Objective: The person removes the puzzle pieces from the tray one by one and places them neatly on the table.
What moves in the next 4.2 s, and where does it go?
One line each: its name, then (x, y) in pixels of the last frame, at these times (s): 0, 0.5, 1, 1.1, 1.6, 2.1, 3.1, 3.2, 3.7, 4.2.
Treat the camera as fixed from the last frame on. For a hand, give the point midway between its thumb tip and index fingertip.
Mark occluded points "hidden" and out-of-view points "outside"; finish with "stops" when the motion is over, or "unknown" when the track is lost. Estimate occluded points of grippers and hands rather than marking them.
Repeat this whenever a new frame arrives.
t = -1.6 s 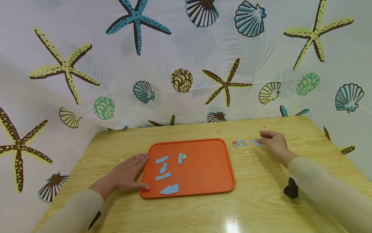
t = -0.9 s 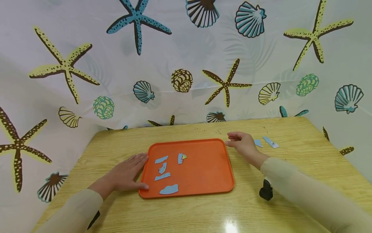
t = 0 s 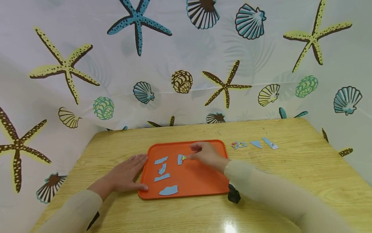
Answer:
blue puzzle piece with yellow picture: (181, 159) (181, 159) (181, 159) (181, 159) (181, 159) (181, 159) (185, 150) (186, 149) (195, 142) (206, 139)
right hand: (179, 147) (172, 152) (171, 154) (170, 154) (170, 156) (171, 155) (174, 147) (175, 146) (183, 140) (193, 137)

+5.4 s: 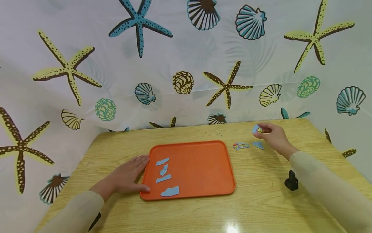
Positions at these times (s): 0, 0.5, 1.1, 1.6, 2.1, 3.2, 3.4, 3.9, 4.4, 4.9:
blue puzzle piece with yellow picture: (257, 129) (275, 132) (286, 138) (288, 140) stops
right hand: (239, 127) (255, 129) (265, 134) (267, 137) (266, 139) (265, 140) (265, 139) (266, 137) (256, 133) (236, 135)

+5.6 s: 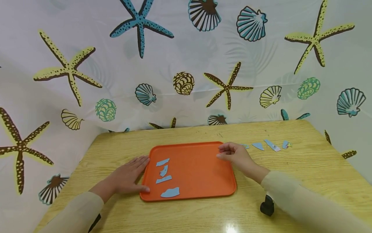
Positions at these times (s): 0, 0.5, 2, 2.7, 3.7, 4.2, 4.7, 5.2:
wide tapered blue puzzle piece: (171, 193) (171, 193) (171, 193) (170, 193) (171, 190) (175, 184) (183, 177) (192, 169)
right hand: (205, 149) (184, 163) (165, 182) (166, 184) (167, 183) (170, 177) (177, 171) (186, 165)

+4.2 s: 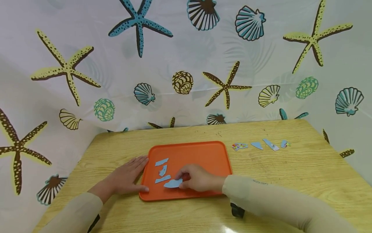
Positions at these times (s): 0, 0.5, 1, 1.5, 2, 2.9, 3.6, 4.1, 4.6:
wide tapered blue puzzle piece: (174, 183) (182, 176) (191, 169) (208, 159) (225, 154) (239, 158) (241, 160) stops
right hand: (169, 177) (176, 170) (185, 164) (200, 156) (214, 151) (227, 155) stops

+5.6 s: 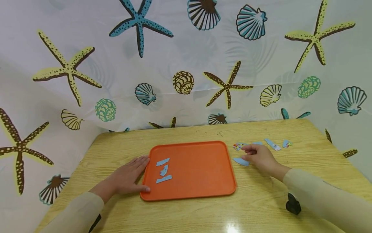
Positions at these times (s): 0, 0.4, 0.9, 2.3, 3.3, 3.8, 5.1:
right hand: (226, 149) (216, 148) (196, 152) (160, 168) (159, 173) (160, 173) (159, 169)

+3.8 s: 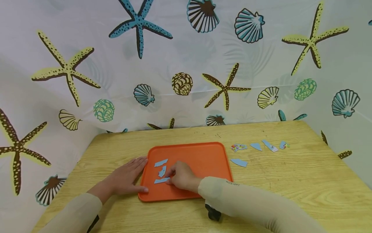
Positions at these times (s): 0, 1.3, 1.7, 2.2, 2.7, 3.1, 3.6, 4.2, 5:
narrow blue puzzle strip: (162, 181) (160, 176) (166, 168) (184, 158) (204, 149) (214, 147) (231, 147) (251, 153) (257, 158)
right hand: (158, 174) (157, 170) (163, 162) (178, 154) (196, 148) (205, 145) (220, 145) (238, 150) (244, 155)

